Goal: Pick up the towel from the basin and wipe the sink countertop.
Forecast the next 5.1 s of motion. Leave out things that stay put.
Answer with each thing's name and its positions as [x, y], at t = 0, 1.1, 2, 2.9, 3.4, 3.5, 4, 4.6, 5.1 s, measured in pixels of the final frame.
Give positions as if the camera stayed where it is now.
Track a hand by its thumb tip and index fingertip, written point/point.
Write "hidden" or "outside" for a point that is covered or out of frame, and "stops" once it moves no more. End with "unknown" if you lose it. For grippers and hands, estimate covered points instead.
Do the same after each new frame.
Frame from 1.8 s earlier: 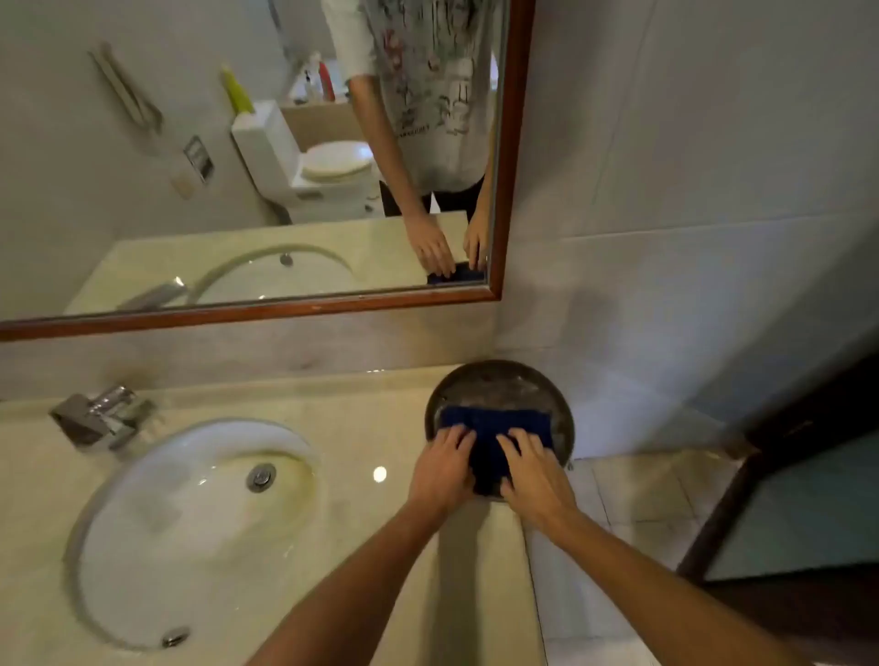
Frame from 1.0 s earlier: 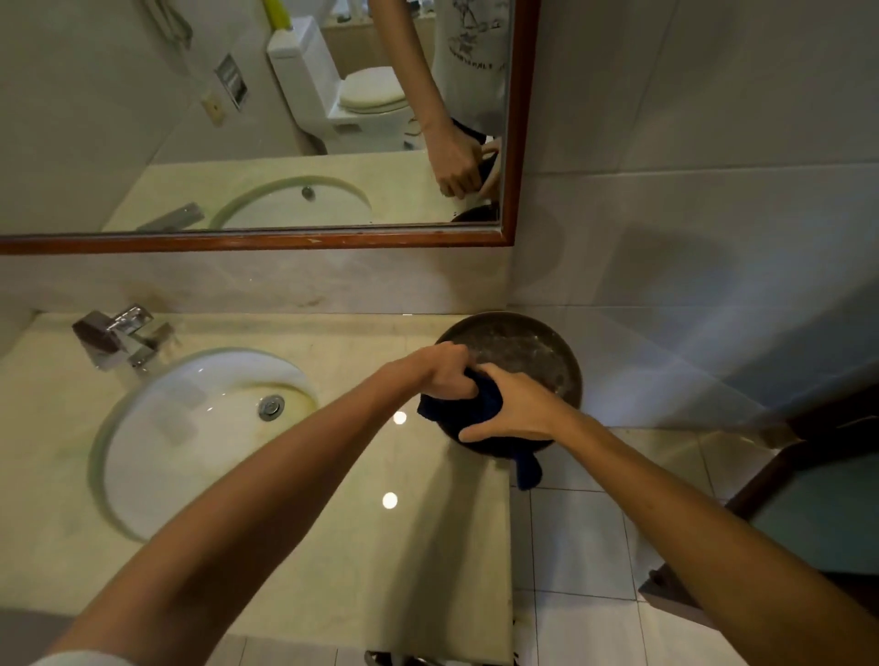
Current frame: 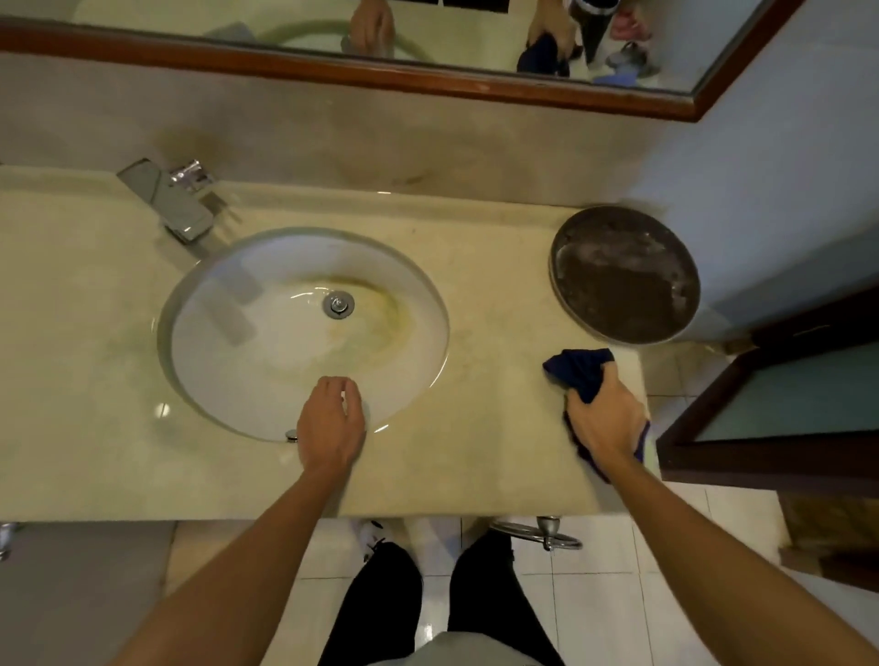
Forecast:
dark blue towel: [588, 384] [618, 390] [370, 431] [456, 435] [349, 364] [390, 330] [370, 194] [418, 278] [406, 219]
left hand: [344, 385]/[353, 392] [345, 385]/[348, 405] [281, 350]/[312, 367] [264, 378]/[275, 391] [258, 372]/[266, 385] [260, 373]/[269, 381] [266, 373]/[267, 381] [263, 373]/[269, 390] [259, 375]/[265, 396]
right hand: [578, 394]/[595, 377] [622, 397]/[618, 388] [353, 442]/[373, 426] [443, 451]/[464, 428] [349, 342]/[358, 342] [387, 314]/[398, 311] [388, 209]/[376, 180] [434, 285]/[407, 274] [427, 213]/[406, 196]

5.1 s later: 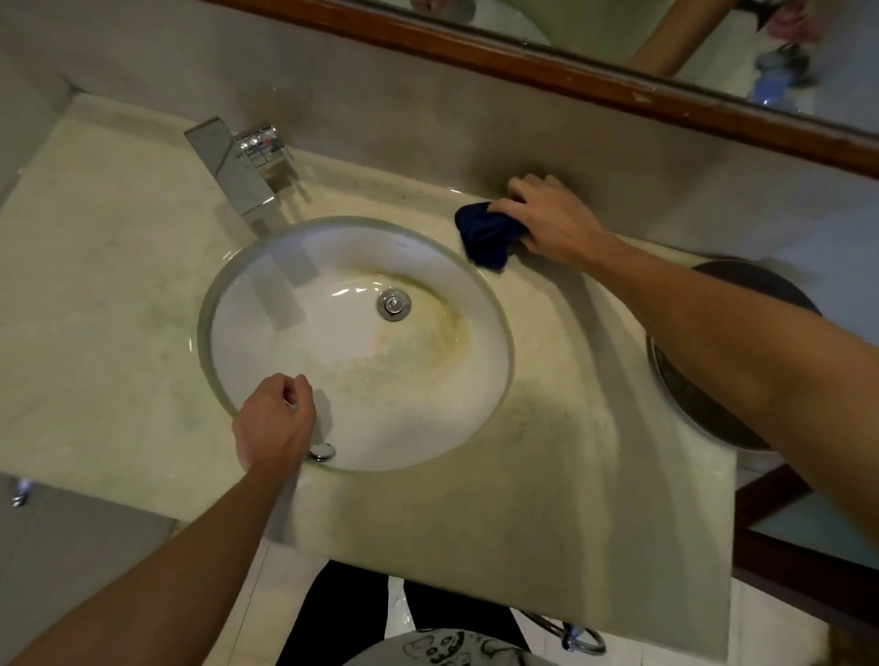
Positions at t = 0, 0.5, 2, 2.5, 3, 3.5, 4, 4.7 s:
dark blue towel: [492, 232] [534, 319] [448, 436] [476, 392] [560, 256] [522, 269] [546, 229] [522, 297]
right hand: [518, 231]/[498, 205] [545, 346]/[552, 305] [439, 470]/[460, 439] [472, 386]/[481, 376] [579, 253]/[558, 264] [543, 307]/[531, 250] [553, 207]/[532, 215] [508, 272]/[507, 277]

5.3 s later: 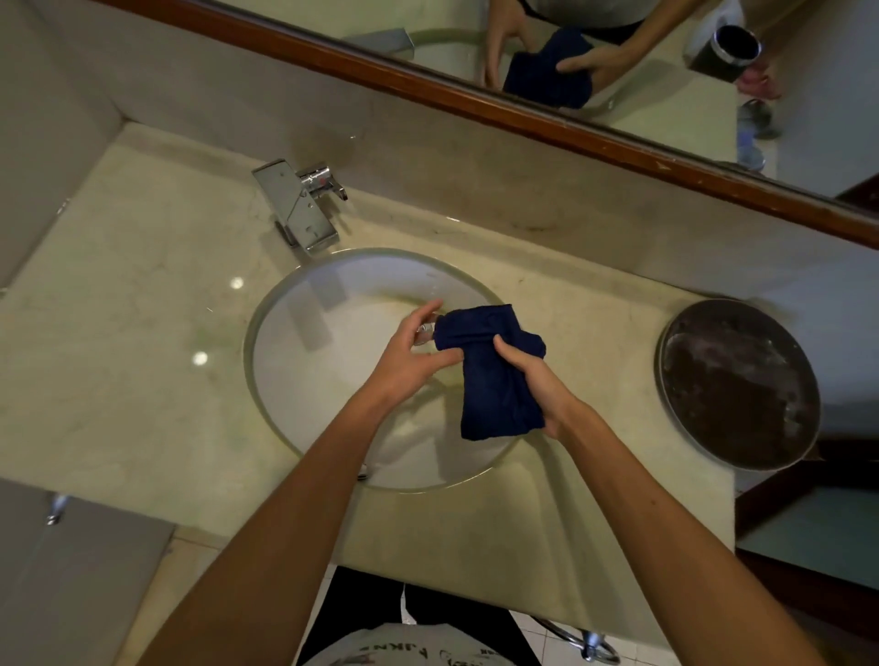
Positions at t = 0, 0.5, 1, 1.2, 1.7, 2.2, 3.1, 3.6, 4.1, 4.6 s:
dark blue towel: [492, 371] [501, 385] [441, 220] [441, 265] [555, 293] [559, 307] [684, 515] [551, 432] [390, 482] [394, 403]
left hand: [463, 350]/[449, 307] [473, 322]/[469, 318] [375, 409]/[378, 407] [375, 413]/[380, 413] [378, 417]/[372, 440] [383, 415]/[376, 446] [386, 419]/[374, 456] [385, 418]/[373, 457] [338, 379]/[362, 400] [299, 375]/[313, 375]
right hand: [493, 339]/[473, 351] [480, 371]/[483, 368] [464, 248]/[472, 228] [453, 276]/[440, 242] [568, 314]/[573, 273] [576, 333]/[567, 296] [670, 544]/[703, 521] [547, 458]/[570, 434] [374, 516]/[409, 478] [388, 415]/[401, 409]

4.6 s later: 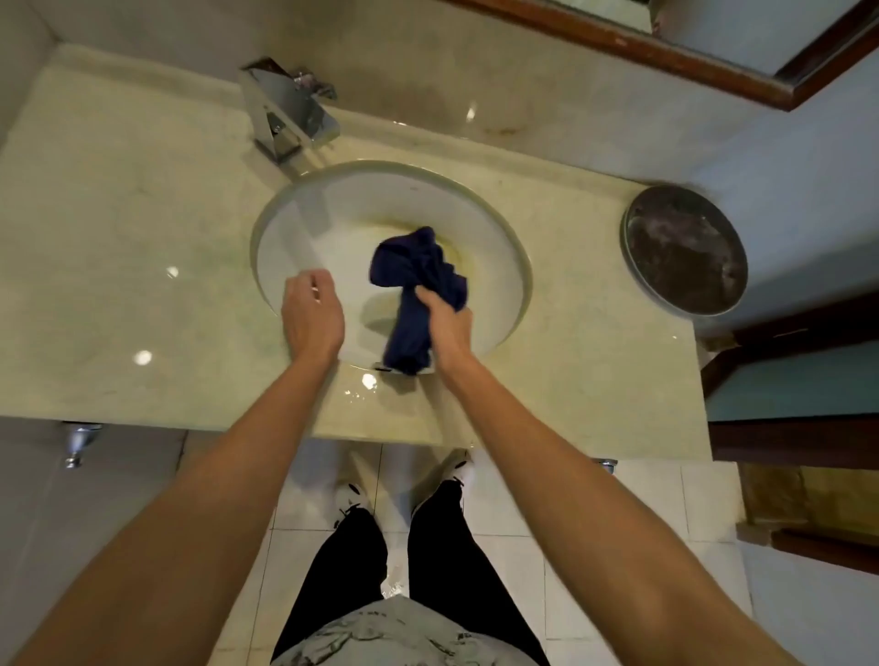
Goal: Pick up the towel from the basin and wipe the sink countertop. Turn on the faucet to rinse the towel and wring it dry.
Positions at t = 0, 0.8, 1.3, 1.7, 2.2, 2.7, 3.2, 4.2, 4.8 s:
dark blue towel: [416, 286] [487, 281] [475, 236] [423, 217] [356, 205] [340, 204] [346, 217] [332, 227] [314, 219]
left hand: [318, 275]/[327, 281] [382, 301]/[373, 317] [499, 217]/[463, 216] [403, 192]/[396, 195] [381, 195]/[340, 182] [345, 197]/[335, 172] [339, 224]/[337, 206] [356, 207]/[311, 198] [338, 198]/[299, 181]
right hand: [414, 295]/[423, 292] [491, 283]/[484, 268] [473, 256]/[472, 230] [427, 225]/[429, 216] [372, 249]/[360, 220] [317, 89]/[313, 87] [371, 213]/[362, 248] [332, 258]/[346, 189] [330, 237]/[321, 235]

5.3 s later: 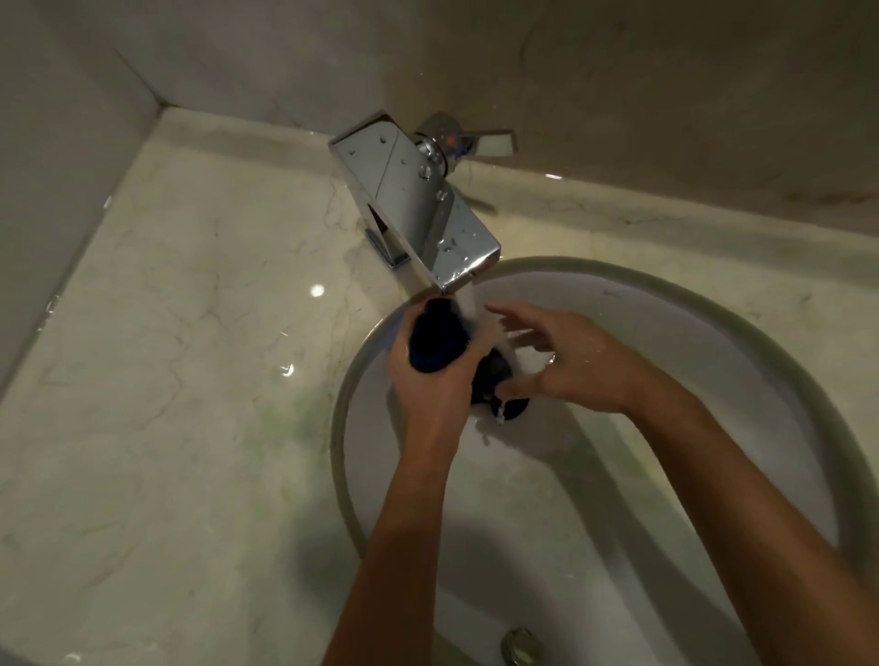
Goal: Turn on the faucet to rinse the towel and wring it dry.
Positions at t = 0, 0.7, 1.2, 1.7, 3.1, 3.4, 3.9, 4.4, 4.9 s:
dark blue towel: [457, 352] [487, 381] [621, 464] [612, 463] [586, 498] [578, 475] [542, 464] [651, 511] [609, 474]
chrome faucet lever handle: [481, 144] [472, 159] [465, 157] stops
left hand: [489, 328]/[445, 297] [521, 343]/[489, 305] [595, 317]/[618, 327] [650, 335]/[636, 370] [595, 344]/[629, 349] [592, 355]/[591, 387] [539, 371]/[541, 411] [602, 370]/[635, 351] [628, 340]/[620, 369]
right hand: [496, 391]/[480, 313] [522, 236]/[497, 183] unknown

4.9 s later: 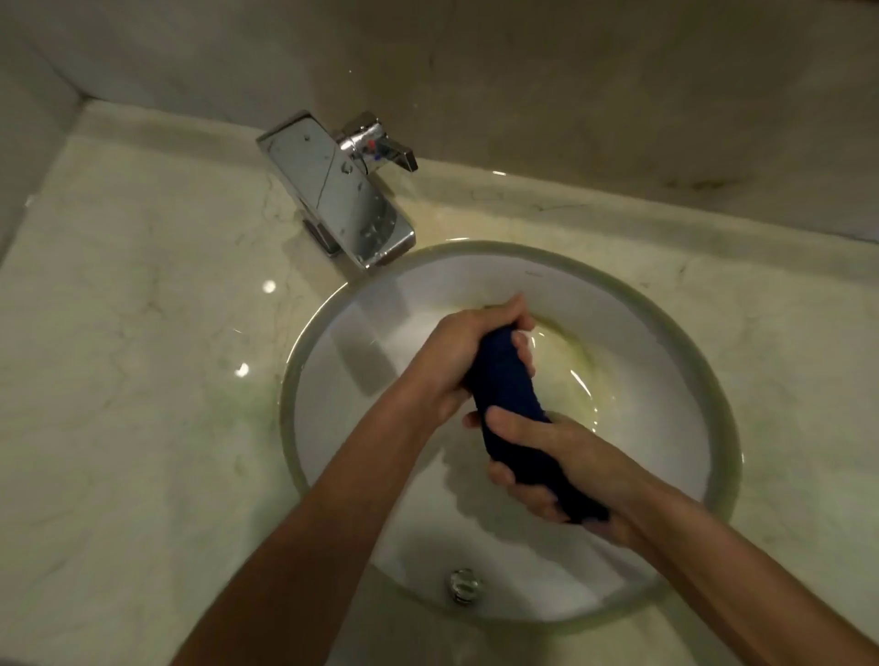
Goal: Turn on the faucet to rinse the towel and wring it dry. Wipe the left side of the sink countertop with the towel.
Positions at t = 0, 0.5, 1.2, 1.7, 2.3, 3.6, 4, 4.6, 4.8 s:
dark blue towel: [519, 419] [492, 383] [566, 355] [642, 441] [823, 530] [287, 385] [140, 297] [166, 156] [190, 162]
left hand: [534, 308]/[530, 333] [486, 321]/[482, 333] [526, 318]/[513, 271] [643, 415]/[648, 390] [855, 519]/[728, 392] [173, 349]/[214, 333] [44, 246]/[74, 235] [139, 212]/[159, 138] [134, 209]/[160, 168]
right hand: [476, 431]/[476, 460] [463, 416]/[479, 423] [533, 402]/[549, 398] [688, 478]/[647, 319] outside/[845, 388] [339, 378]/[373, 365] [154, 267]/[204, 265] [250, 178]/[284, 129] [253, 196]/[287, 138]

